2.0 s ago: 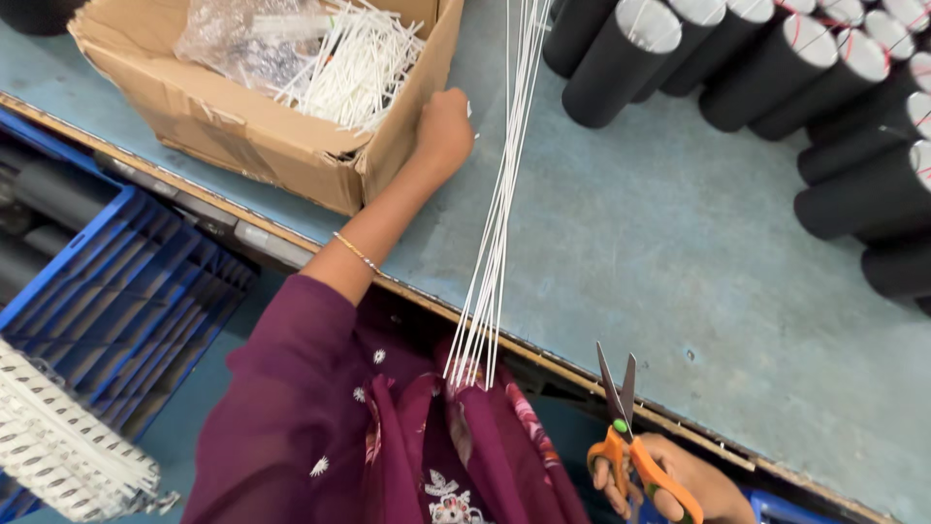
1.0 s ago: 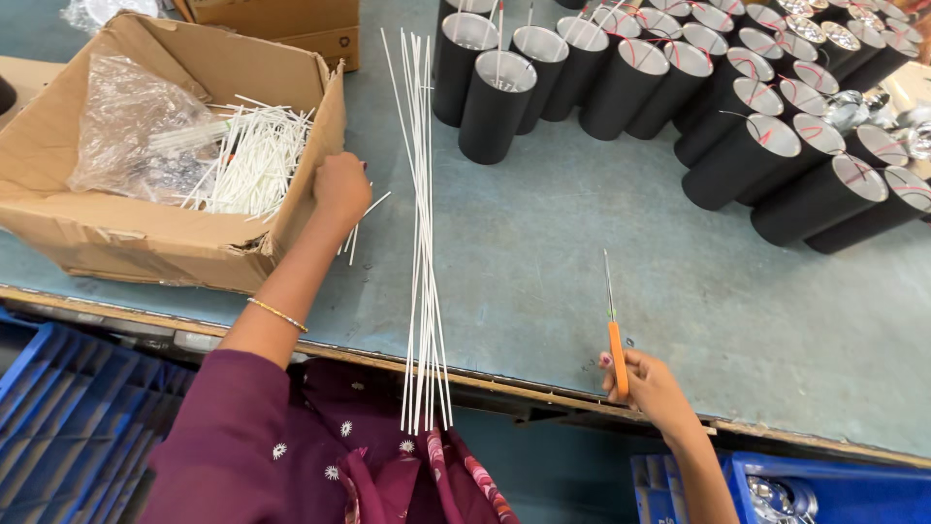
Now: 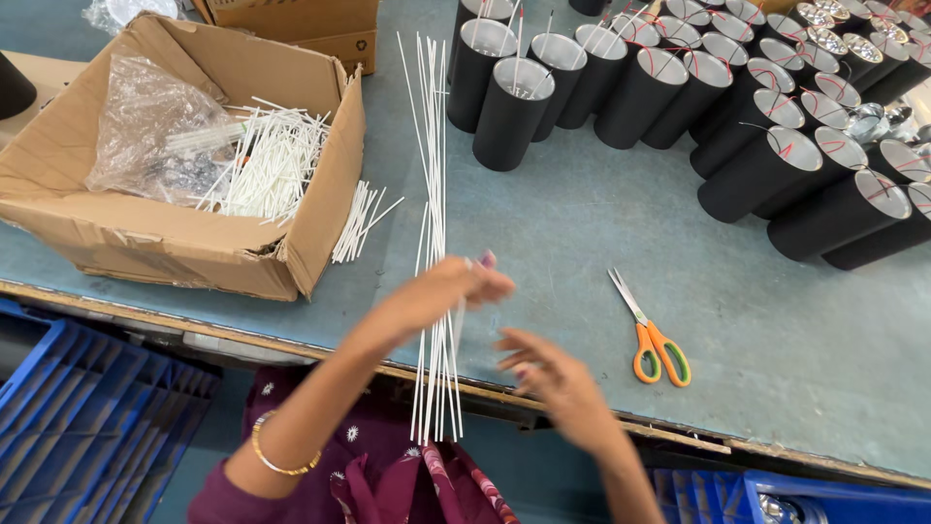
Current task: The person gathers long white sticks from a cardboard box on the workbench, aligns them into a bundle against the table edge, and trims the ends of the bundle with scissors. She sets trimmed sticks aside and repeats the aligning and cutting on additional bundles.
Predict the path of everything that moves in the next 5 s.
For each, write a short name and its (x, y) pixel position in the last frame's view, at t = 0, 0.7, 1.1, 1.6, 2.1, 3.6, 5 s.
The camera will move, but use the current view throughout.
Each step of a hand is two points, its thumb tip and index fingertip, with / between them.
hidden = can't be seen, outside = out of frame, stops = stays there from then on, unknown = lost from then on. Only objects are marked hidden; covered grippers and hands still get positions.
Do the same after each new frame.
bundle of long white sticks: (438, 240) (438, 240) (438, 240) (438, 240) (438, 240) (442, 267) (446, 277)
single short white stick: (458, 320) (550, 293) (588, 297) (582, 297) (581, 297) (459, 376) hidden
left hand: (488, 269)/(507, 286) (432, 237)/(424, 229) (420, 253)/(409, 252) (383, 239)/(374, 236) (359, 215)/(353, 205) (448, 395)/(462, 402) (469, 397)/(485, 392)
right hand: (523, 370)/(510, 339) (538, 320)/(529, 319) (568, 312)/(565, 317) (565, 312)/(563, 319) (565, 313)/(562, 320) (460, 403)/(453, 410) (483, 426)/(501, 415)

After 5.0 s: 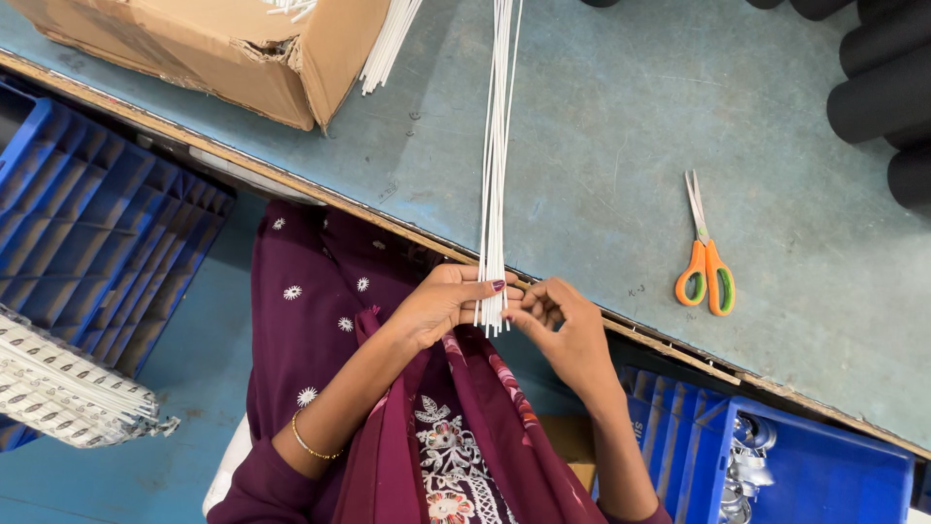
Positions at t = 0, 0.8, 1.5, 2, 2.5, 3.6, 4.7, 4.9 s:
bundle of long white sticks: (498, 138) (496, 140) (495, 140) (493, 141) (492, 137) (491, 138) (486, 166) (486, 167)
single short white stick: hidden (499, 266) hidden hidden hidden hidden (475, 285) (476, 287)
left hand: (496, 282)/(512, 279) (491, 282)/(506, 281) (491, 286)/(504, 281) (488, 284)/(502, 284) (490, 285)/(504, 285) (490, 280)/(503, 280) (464, 315)/(484, 324) (466, 314)/(483, 327)
right hand: (507, 317)/(528, 309) (487, 340)/(502, 300) (493, 338)/(500, 302) (471, 345)/(506, 286) (466, 340)/(506, 284) (489, 324)/(495, 287) (469, 294)/(468, 291) (466, 293)/(468, 290)

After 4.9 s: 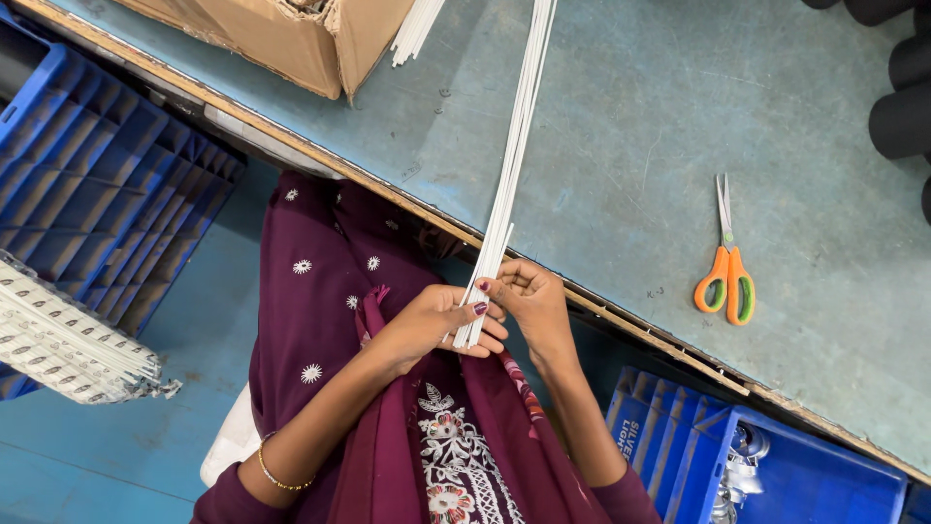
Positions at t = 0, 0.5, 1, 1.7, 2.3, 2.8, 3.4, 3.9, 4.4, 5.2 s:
bundle of long white sticks: (515, 153) (520, 160) (521, 162) (519, 165) (515, 166) (516, 169) (513, 168) (508, 171) stops
single short white stick: (495, 277) (495, 285) (497, 284) (500, 284) (500, 295) (501, 303) (504, 280) stops
right hand: (484, 282)/(486, 279) (478, 281)/(468, 284) (482, 278)/(475, 282) (494, 290)/(485, 290) (487, 325)/(509, 260) (471, 356)/(519, 264) (494, 349)/(505, 277) (490, 350)/(499, 277) (474, 359)/(501, 274) (467, 357)/(499, 276)

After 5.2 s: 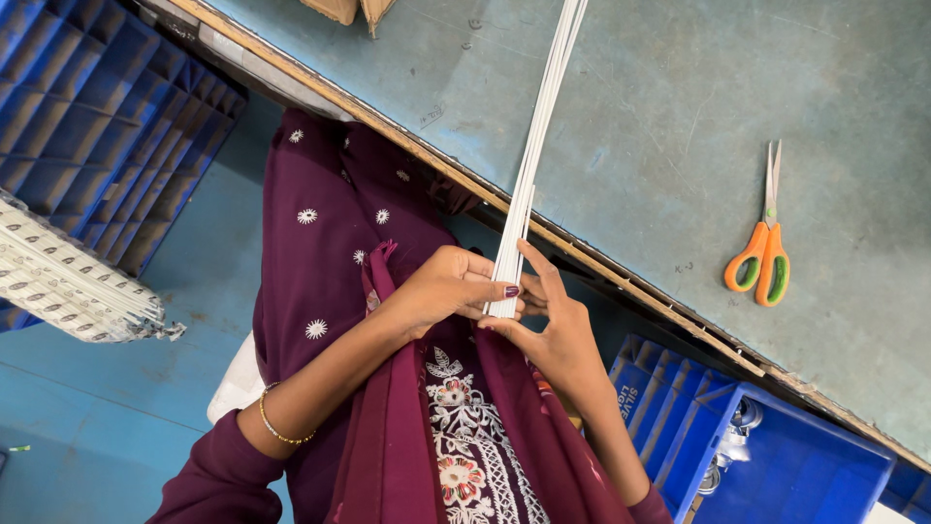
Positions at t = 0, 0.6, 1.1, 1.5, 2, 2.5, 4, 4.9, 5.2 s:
orange-handled scissors: (768, 223) (768, 223) (768, 223) (768, 223) (768, 223) (768, 223) (778, 227) (583, 297) (530, 292)
bundle of long white sticks: (538, 127) (538, 127) (541, 124) (544, 137) (543, 143) (546, 139) (562, 75) (535, 108) (521, 117)
left hand: (507, 287)/(517, 292) (504, 286)/(511, 287) (504, 293)/(515, 291) (476, 335)/(486, 337) (468, 346)/(477, 347) (467, 344)/(476, 347) (488, 256)/(495, 271) (462, 268)/(473, 282) (455, 272)/(468, 285)
right hand: (484, 326)/(523, 242) (485, 323)/(535, 233) (495, 314)/(534, 236) (507, 259)/(489, 250) (510, 244)/(498, 246) (512, 237)/(501, 242) (761, 266)/(800, 252) (612, 355)/(577, 338) (559, 347)/(538, 330)

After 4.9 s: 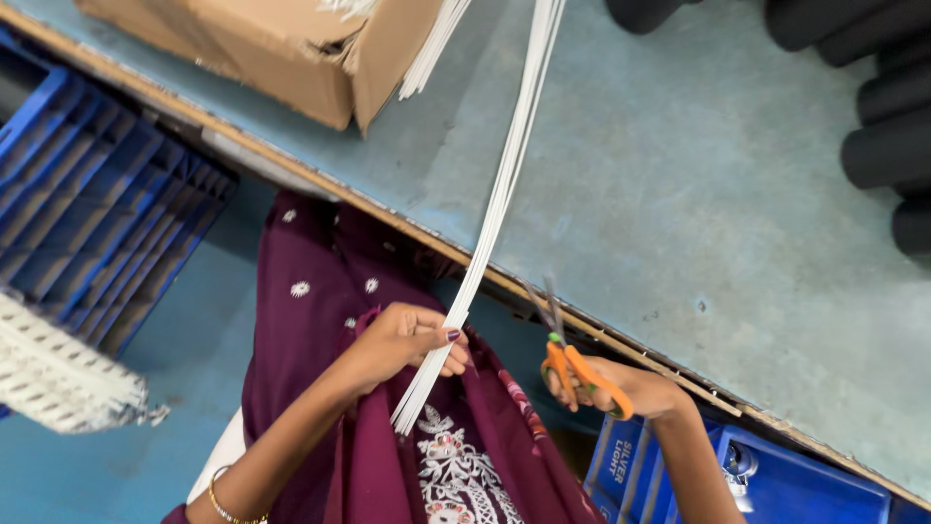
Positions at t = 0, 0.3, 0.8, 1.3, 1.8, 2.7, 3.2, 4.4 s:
orange-handled scissors: (560, 349) (512, 348) (496, 340) (495, 338) (496, 339) (489, 349) stops
bundle of long white sticks: (503, 189) (492, 197) (501, 199) (495, 194) (483, 187) (492, 185) stops
left hand: (449, 330)/(460, 343) (443, 334)/(456, 345) (449, 346)/(460, 354) (446, 342)/(458, 354) (439, 340)/(450, 351) (440, 354)/(452, 364) (431, 345)/(444, 356) (432, 348)/(449, 360)
right hand: (592, 402)/(560, 390) (544, 400)/(524, 385) (536, 386)/(518, 377) (527, 383)/(528, 373) (529, 379)/(544, 374) (524, 391)/(525, 386) (505, 383)/(514, 388) (501, 394)/(490, 391)

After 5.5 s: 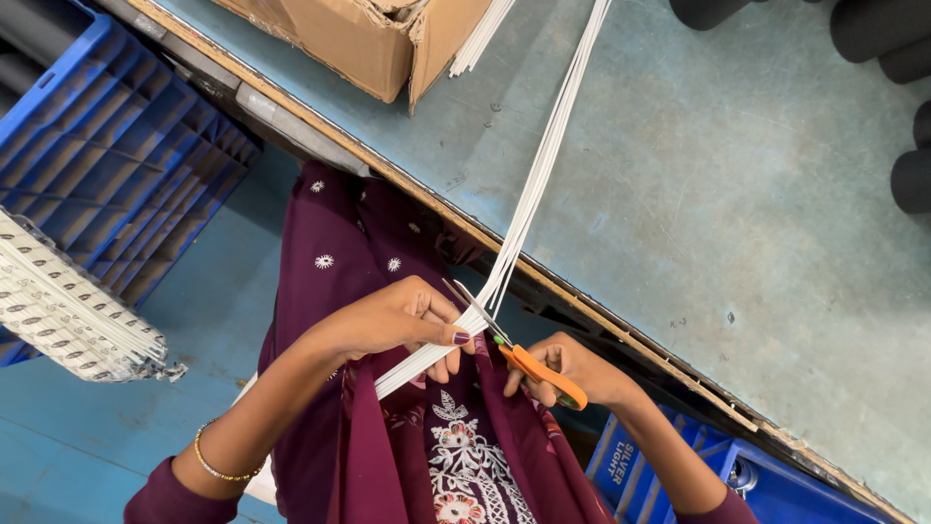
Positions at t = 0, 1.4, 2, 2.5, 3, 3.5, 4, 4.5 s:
orange-handled scissors: (508, 348) (506, 355) (508, 359) (506, 362) (511, 365) (508, 366) (608, 379) (660, 413)
bundle of long white sticks: (540, 172) (539, 167) (541, 162) (539, 154) (544, 152) (539, 150) (561, 116) (561, 116)
bunch of short white stick pieces: hidden (428, 362) (428, 368) (432, 364) (437, 370) (432, 369) (428, 291) outside
left hand: (461, 336)/(473, 348) (460, 345)/(466, 361) (460, 356)/(465, 371) (467, 349)/(469, 366) (469, 361)/(474, 375) (466, 356)/(469, 373) (468, 256)/(484, 274) outside
right hand: (523, 389)/(513, 394) (518, 397)/(520, 400) (532, 417)/(518, 402) (515, 399)/(511, 403) (527, 416)/(515, 405) (521, 403)/(512, 402) (669, 453)/(557, 411) (717, 503)/(600, 435)

